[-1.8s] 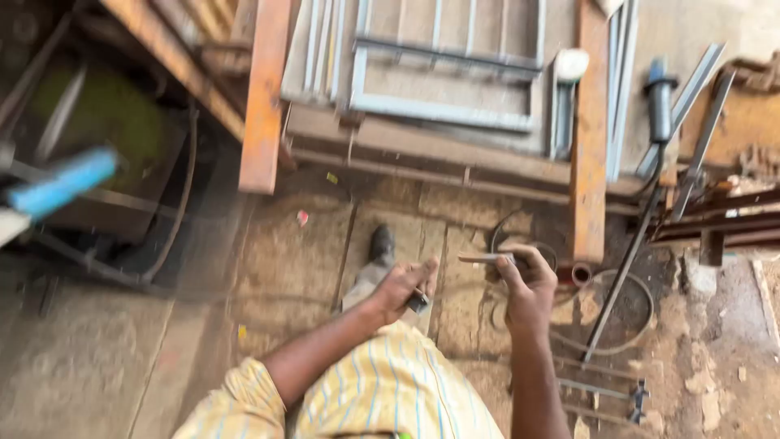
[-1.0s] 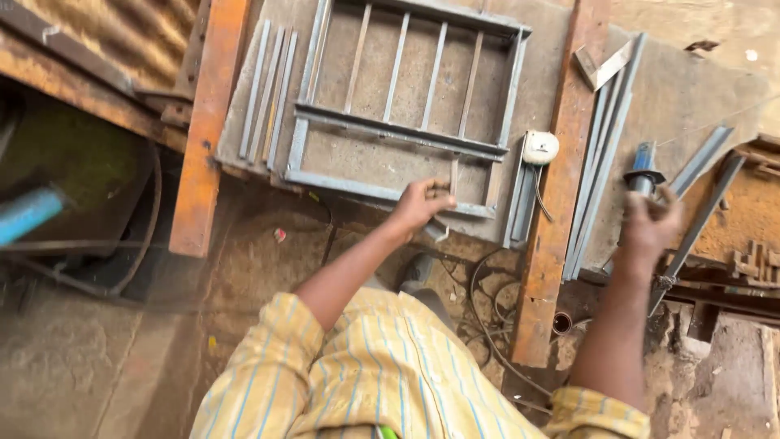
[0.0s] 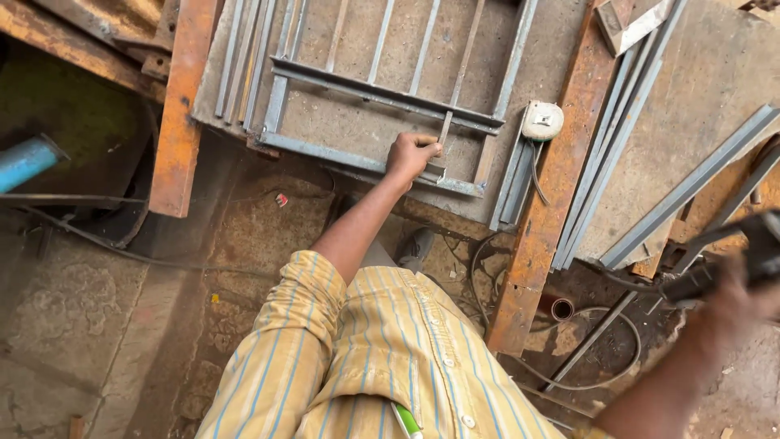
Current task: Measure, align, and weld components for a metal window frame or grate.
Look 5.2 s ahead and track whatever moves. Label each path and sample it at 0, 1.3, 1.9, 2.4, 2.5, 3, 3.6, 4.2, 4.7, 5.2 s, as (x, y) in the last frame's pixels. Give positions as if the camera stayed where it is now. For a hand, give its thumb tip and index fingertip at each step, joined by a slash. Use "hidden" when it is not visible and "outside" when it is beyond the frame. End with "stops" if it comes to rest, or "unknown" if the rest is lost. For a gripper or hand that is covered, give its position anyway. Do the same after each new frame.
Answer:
blue and black electrode holder: (756, 250) (551, 272) (524, 259) (524, 250) (525, 251) (527, 251) (529, 250) (532, 243) (582, 254) (572, 239)
right hand: (731, 252)/(771, 254) (527, 295)/(547, 267) (505, 283)/(533, 241) (503, 278)/(530, 236) (503, 279)/(532, 235) (502, 279)/(533, 235) (502, 277)/(535, 233) (507, 270)/(528, 231) (558, 274)/(564, 257) (583, 242)/(551, 243)

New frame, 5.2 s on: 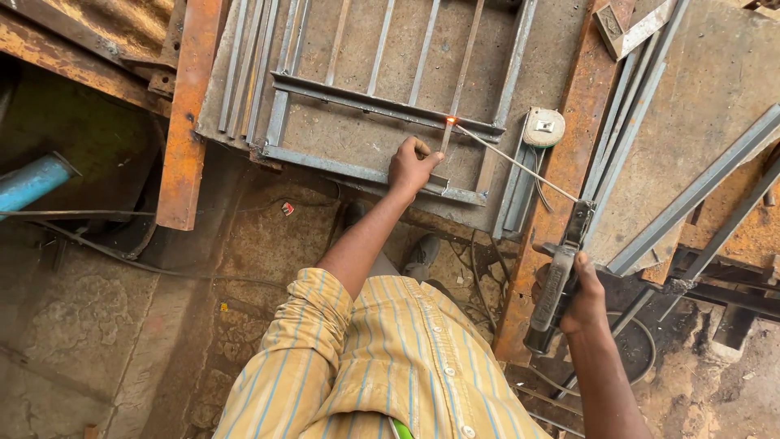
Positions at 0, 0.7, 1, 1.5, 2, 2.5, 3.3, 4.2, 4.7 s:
blue and black electrode holder: (564, 256) (563, 254) (565, 254) (570, 249) (572, 243) (633, 419) (502, 345) (367, 225) (350, 214)
short angle iron piece: (435, 184) (435, 187) (435, 187) (436, 184) (421, 155) (331, 133) (327, 113) (326, 106) hidden
left hand: (441, 156)/(425, 156) (441, 159)/(424, 159) (442, 159)/(424, 158) (443, 157)/(425, 157) (409, 139)/(419, 156) (324, 143)/(338, 140) (326, 130)/(323, 122) (320, 120)/(315, 118) (319, 118)/(314, 116)
right hand: (582, 254)/(550, 254) (579, 247)/(539, 245) (584, 244)/(543, 243) (589, 237)/(542, 240) (592, 231)/(543, 232) (681, 365)/(643, 332) (503, 361)/(494, 320) (337, 235)/(360, 227) (320, 221)/(339, 209)

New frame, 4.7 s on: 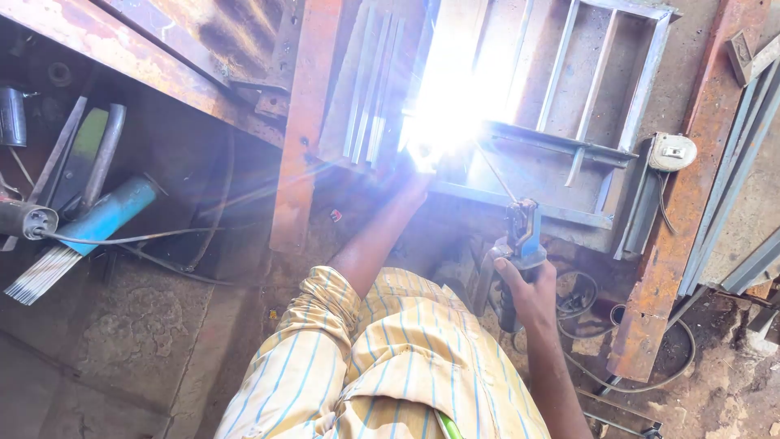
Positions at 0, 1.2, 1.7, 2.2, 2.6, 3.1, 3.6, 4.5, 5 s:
blue and black electrode holder: (526, 254) (527, 252) (532, 256) (529, 262) (515, 251) (506, 256) (521, 255) (507, 248) (503, 248)
right hand: (498, 261)/(503, 246) (501, 261)/(504, 248) (511, 266)/(515, 259) (503, 274)/(516, 264) (486, 263)/(505, 251) (482, 276)/(517, 228) (497, 268)/(508, 246) (479, 266)/(516, 221) (475, 266)/(514, 223)

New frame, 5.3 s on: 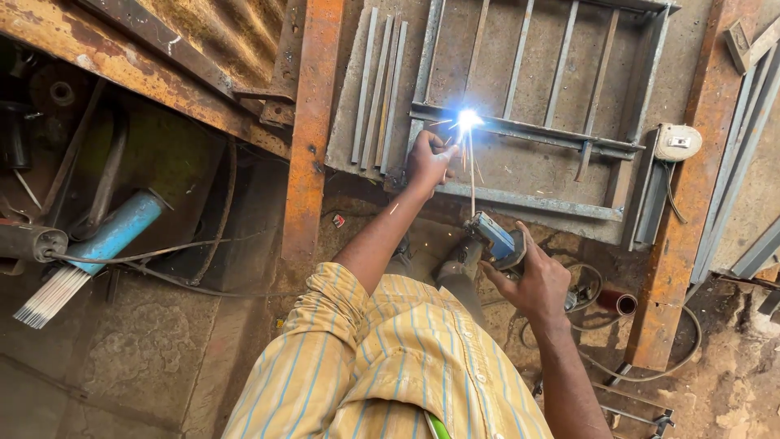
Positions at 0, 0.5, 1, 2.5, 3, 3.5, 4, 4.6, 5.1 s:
blue and black electrode holder: (508, 249) (533, 251) (553, 227) (583, 199) (494, 263) (408, 224) (413, 228) (398, 218) (389, 203)
left hand: (457, 148)/(439, 145) (456, 142)/(438, 142) (460, 136)/(442, 134) (342, 188)/(345, 183) (293, 175)/(298, 173) (313, 169)/(319, 167) (305, 172)/(311, 169) (305, 173)/(311, 172) (314, 182)/(321, 178)
right hand: (481, 267)/(520, 222) (504, 266)/(518, 243) (540, 234)/(533, 224) (603, 186)/(550, 195) (479, 277)/(481, 244) (395, 241)/(431, 209) (405, 246)/(433, 212) (381, 231)/(419, 206) (367, 217)/(401, 193)

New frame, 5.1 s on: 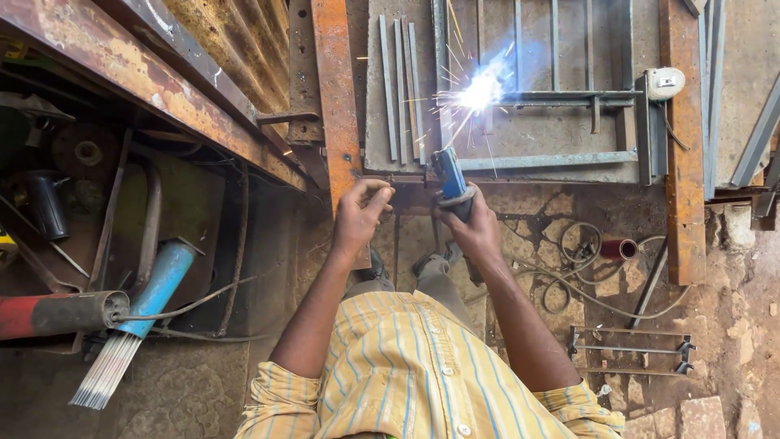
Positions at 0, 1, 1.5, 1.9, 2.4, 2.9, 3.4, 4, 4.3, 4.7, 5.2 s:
blue and black electrode holder: (455, 196) (471, 195) (565, 209) (580, 193) (580, 197) (574, 193) (576, 189) (586, 159) (588, 159) (592, 160) (603, 159)
left hand: (388, 190)/(388, 187) (438, 206)/(436, 218) (434, 189)/(440, 187) (442, 184)/(450, 182) (441, 190)/(449, 185) (441, 187)/(451, 185) (436, 189)/(446, 187) (429, 190)/(442, 189) (426, 190)/(440, 190) (433, 191)/(447, 191) (431, 195)/(445, 195)
right hand: (438, 214)/(461, 186) (460, 229)/(486, 191) (553, 235)/(584, 204) (570, 215)/(595, 182) (567, 222)/(588, 186) (562, 219)/(586, 182) (562, 216)/(588, 178) (561, 177)/(593, 153) (564, 177)/(592, 153) (569, 177)/(601, 154) (580, 176)/(609, 157)

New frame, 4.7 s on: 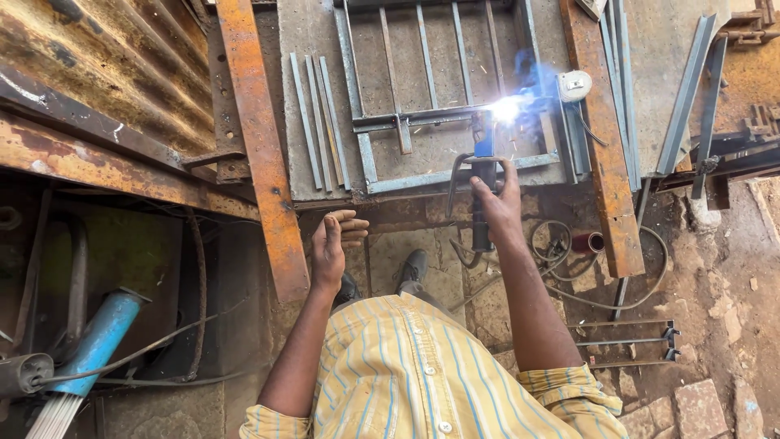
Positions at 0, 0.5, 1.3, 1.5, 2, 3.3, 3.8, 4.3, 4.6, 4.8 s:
blue and black electrode holder: (483, 165) (493, 163) (690, 290) (744, 328) outside (613, 89) stops
metal grate with four bars: (445, 56) (445, 56) (445, 56) (445, 56) (445, 56) (417, 36) outside (765, 247) (766, 425) outside
short thin metal strip: (512, 127) (512, 127) (512, 127) (512, 127) (512, 127) (512, 127) (543, 187) outside outside outside
short angle iron piece: (405, 135) (405, 135) (405, 135) (405, 135) (405, 135) (405, 135) (407, 122) (562, 249) (602, 399) (543, 426)
left hand: (329, 218)/(353, 214) (328, 222)/(352, 217) (331, 172)/(348, 173) (314, 133)/(329, 136) (297, 82)/(293, 87) (322, 92)/(312, 99) (377, 76)/(363, 86) (608, 193)/(593, 188) (640, 193)/(632, 193) (561, 133)/(560, 127)
right hand: (473, 183)/(503, 156) (483, 181)/(512, 158) (662, 313)/(669, 286) (702, 351)/(731, 326) outside (501, 75)/(515, 67) (636, 36)/(628, 36) outside outside outside

